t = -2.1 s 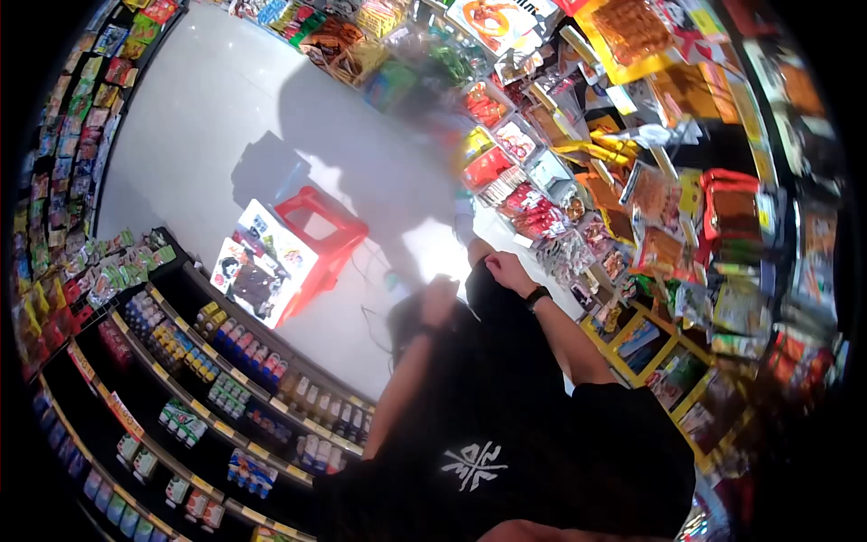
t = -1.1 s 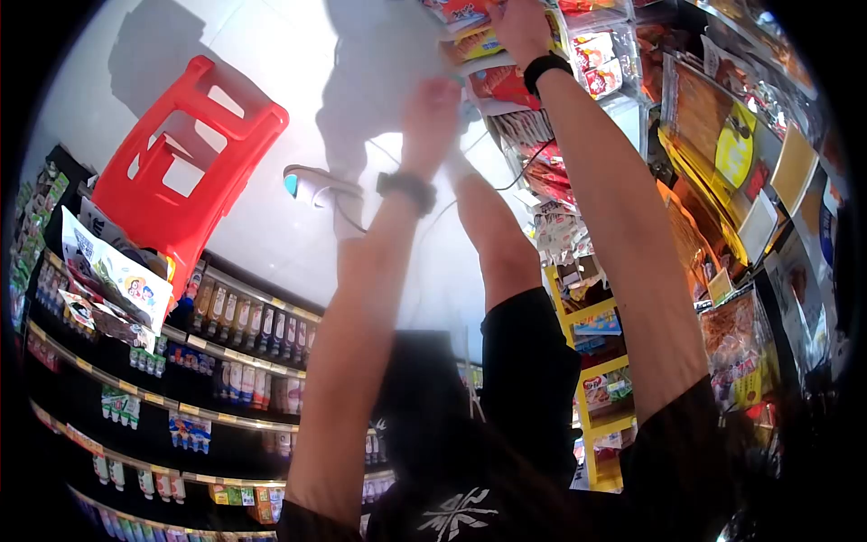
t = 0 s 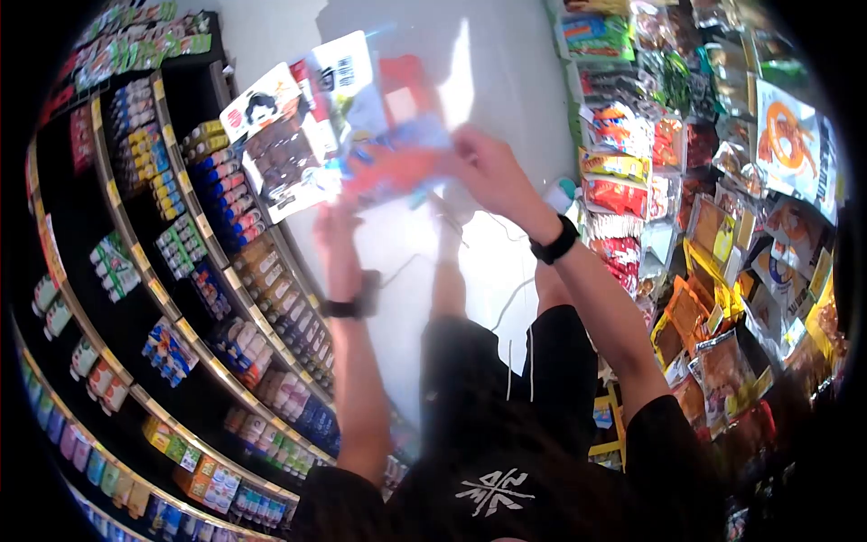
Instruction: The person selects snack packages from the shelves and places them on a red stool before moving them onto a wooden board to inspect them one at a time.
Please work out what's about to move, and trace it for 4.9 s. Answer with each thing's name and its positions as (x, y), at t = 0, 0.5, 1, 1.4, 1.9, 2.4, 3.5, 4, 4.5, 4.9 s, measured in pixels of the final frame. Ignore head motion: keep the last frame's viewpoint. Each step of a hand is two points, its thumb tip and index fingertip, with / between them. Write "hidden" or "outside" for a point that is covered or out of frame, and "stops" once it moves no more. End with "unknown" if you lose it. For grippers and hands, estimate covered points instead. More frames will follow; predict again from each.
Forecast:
blue and orange snack packet: (396, 160) (255, 115) stops
blue and orange snack packet: hidden hidden hidden (621, 132) (621, 126) (631, 141) (270, 152) (271, 142) stops
left hand: (333, 202)/(346, 205) (229, 145)/(222, 147) (239, 189)/(234, 206) (568, 238)/(560, 223) (623, 146)/(612, 140) (586, 169)/(579, 166) (241, 172)/(238, 172) (320, 197)/(311, 199) (567, 182)/(565, 177) (599, 146)/(593, 141)
right hand: (442, 153)/(448, 147) (288, 102)/(292, 81) (352, 127)/(362, 112) (586, 175)/(589, 172) (626, 135)/(632, 133) (617, 168)/(615, 164) (301, 129)/(312, 105) (382, 146)/(394, 128) (591, 167)/(600, 155) (621, 127)/(628, 122)

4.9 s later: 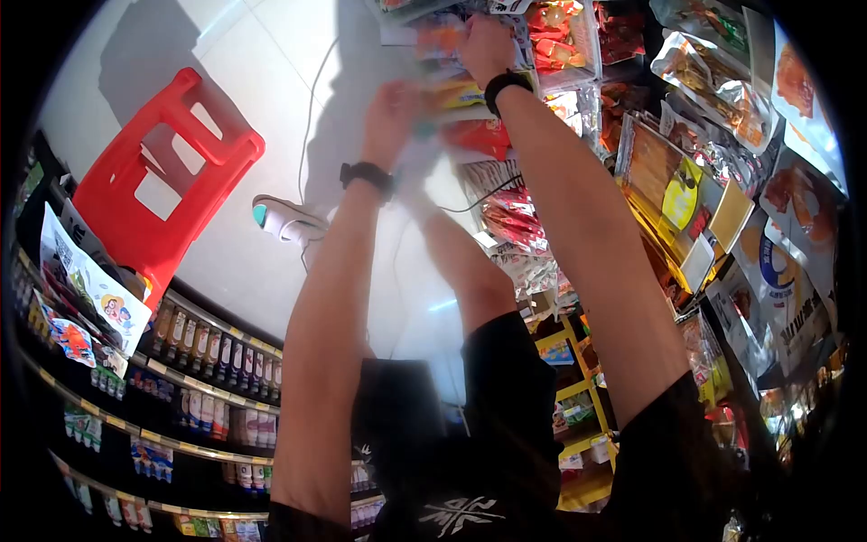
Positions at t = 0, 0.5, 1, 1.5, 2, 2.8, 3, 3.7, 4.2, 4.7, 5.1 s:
blue and orange snack packet: (446, 41) (462, 46) (301, 247) (99, 385) (102, 355) stops
blue and orange snack packet: hidden hidden hidden hidden hidden (462, 41) (462, 41) (463, 43) (357, 199) (85, 388) (62, 335)
left hand: (413, 91)/(406, 83) (420, 128)/(412, 120) (262, 218)/(278, 195) (107, 413)/(113, 409) (104, 380)/(105, 376) (410, 221)/(396, 201) (453, 168)/(445, 152) (446, 126)/(434, 120) (310, 229)/(344, 206) (103, 431)/(106, 423) (68, 364)/(69, 356)
right hand: (458, 37)/(472, 25) (499, 54)/(506, 39) (287, 265)/(284, 248) (84, 382)/(75, 369) (82, 353)/(73, 344) (462, 155)/(470, 148) (499, 126)/(515, 115) (479, 62)/(487, 57) (399, 294)/(388, 284) (81, 414)/(81, 399) (55, 358)/(49, 335)

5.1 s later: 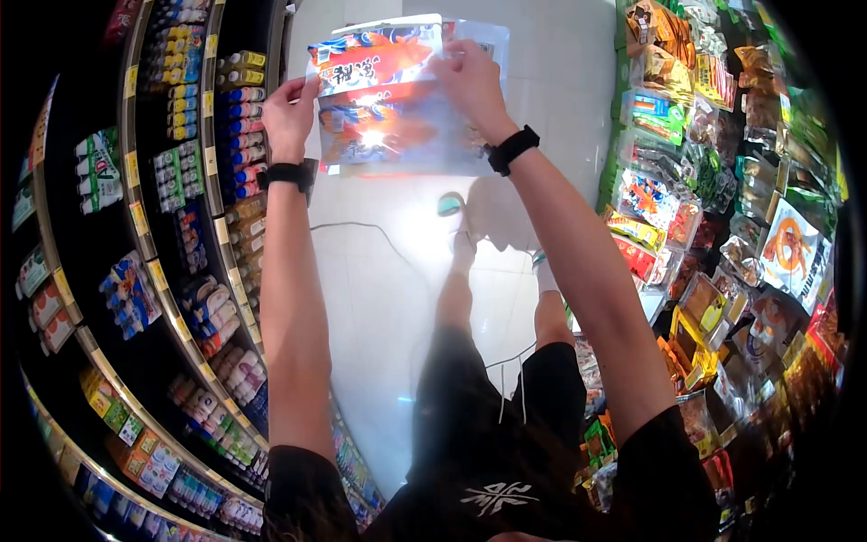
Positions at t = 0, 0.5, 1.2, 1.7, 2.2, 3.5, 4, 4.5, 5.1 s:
blue and orange snack packet: hidden hidden (654, 200) (649, 201) (652, 235) (372, 103) (383, 95) stops
left hand: (316, 79)/(306, 81) (327, 102)/(312, 106) (626, 235)/(627, 228) (647, 209)/(636, 217) (628, 217)/(624, 224) (310, 114)/(297, 118) (505, 233)/(500, 226) (575, 312)/(568, 301) (616, 325)/(610, 316)
right hand: (432, 59)/(445, 49) (479, 87)/(490, 77) (646, 223)/(650, 222) (652, 211)/(654, 215) (670, 248)/(670, 245) (441, 98)/(452, 82) (549, 221)/(555, 211) (591, 320)/(594, 318) (608, 328)/(608, 326)

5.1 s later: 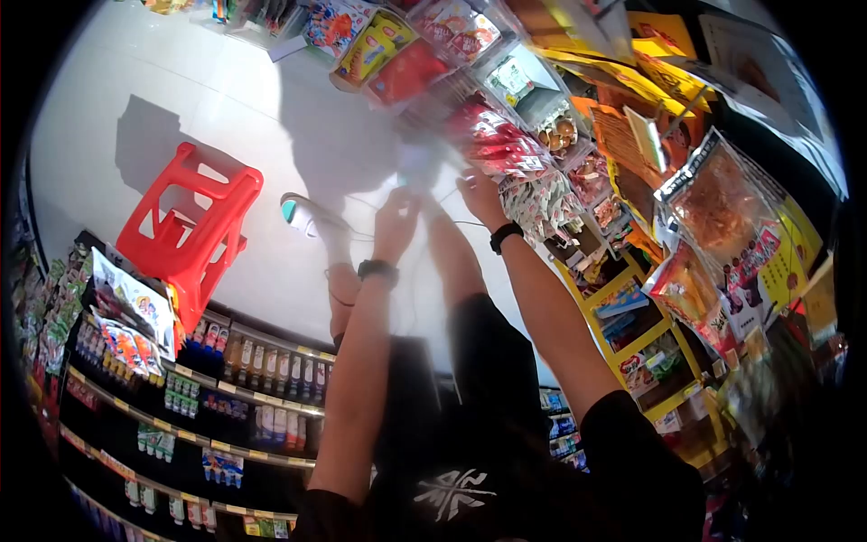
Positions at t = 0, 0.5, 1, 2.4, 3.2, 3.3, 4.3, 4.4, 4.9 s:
red and clear snack packet: hidden (488, 140) (460, 135) (117, 367) (117, 335) stops
red and clear snack packet: hidden hidden hidden hidden hidden hidden (475, 139) (473, 138) (456, 146)
left hand: (419, 197)/(410, 188) (406, 185)/(400, 177) (407, 180)/(400, 176) (126, 392)/(125, 390) (144, 386)/(142, 385) (178, 379)/(173, 376) (459, 169)/(453, 162) (461, 163)/(457, 157) (448, 168)/(442, 164)
right hand: (458, 180)/(463, 174) (476, 165)/(485, 150) (459, 138)/(468, 129) (99, 360)/(97, 350) (151, 339)/(147, 329) (215, 333)/(213, 322) (474, 140)/(478, 127) (474, 136)/(481, 123) (468, 153)/(473, 150)

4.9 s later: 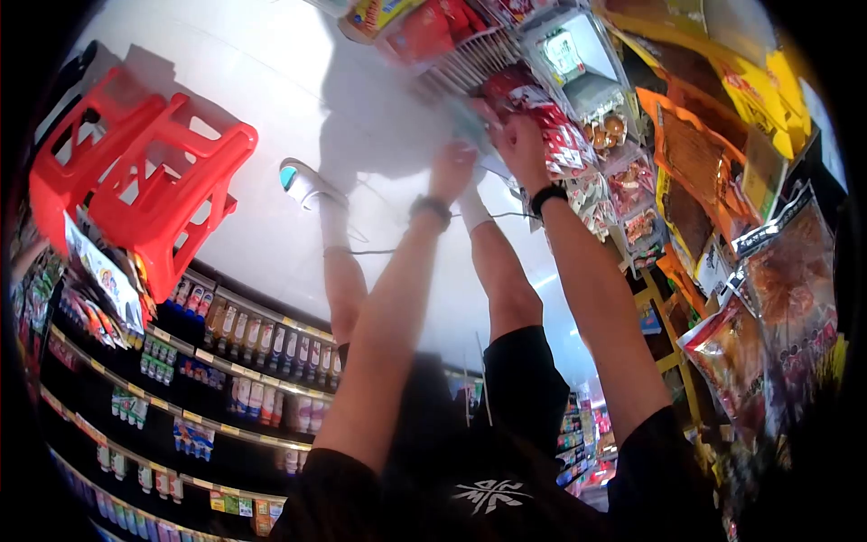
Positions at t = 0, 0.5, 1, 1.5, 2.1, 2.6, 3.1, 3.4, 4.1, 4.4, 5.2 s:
red and clear snack packet: (485, 122) (405, 270) (153, 337) (96, 352) (96, 327) (97, 324) (97, 324) hidden hidden hidden hidden
red and clear snack packet: hidden hidden hidden hidden hidden hidden hidden (519, 121) (506, 112) (497, 129) (137, 358)
left hand: (472, 148)/(465, 142) (389, 225)/(401, 212) (181, 364)/(173, 346) (102, 375)/(101, 371) (108, 360)/(108, 356) (135, 358)/(135, 357) (325, 295)/(318, 281) (454, 191)/(449, 175) (477, 149)/(465, 136) (452, 191)/(442, 177) (174, 337)/(179, 328)
right hand: (499, 133)/(507, 131) (425, 286)/(408, 268) (139, 394)/(147, 383) (84, 356)/(77, 348) (95, 334)/(87, 321) (140, 335)/(132, 314) (447, 254)/(461, 234) (506, 174)/(513, 162) (523, 113)/(529, 111) (500, 156)/(508, 154) (139, 353)/(142, 346)

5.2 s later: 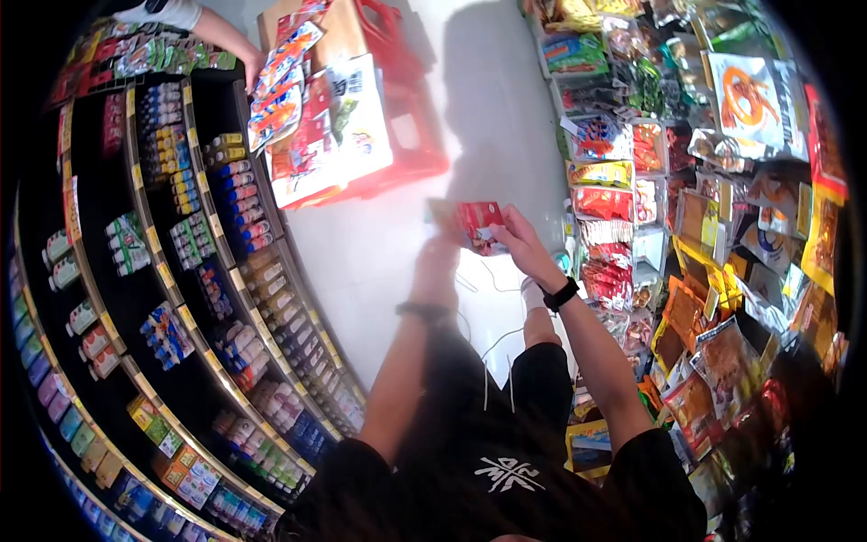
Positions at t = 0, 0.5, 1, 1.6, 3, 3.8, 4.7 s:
red and clear snack packet: (469, 224) (305, 181) (309, 174) (303, 167) stops
left hand: (445, 240)/(451, 238) (282, 214)/(288, 214) (281, 199)/(284, 199) (399, 339)/(396, 333) (473, 392)/(471, 382) (560, 389)/(561, 368) (461, 354)/(449, 346)
right hand: (493, 225)/(493, 224) (335, 174)/(334, 161) (333, 160)/(331, 141) (502, 335)/(509, 332) (613, 388)/(608, 384) (583, 407)/(583, 402) (544, 420)/(537, 413)

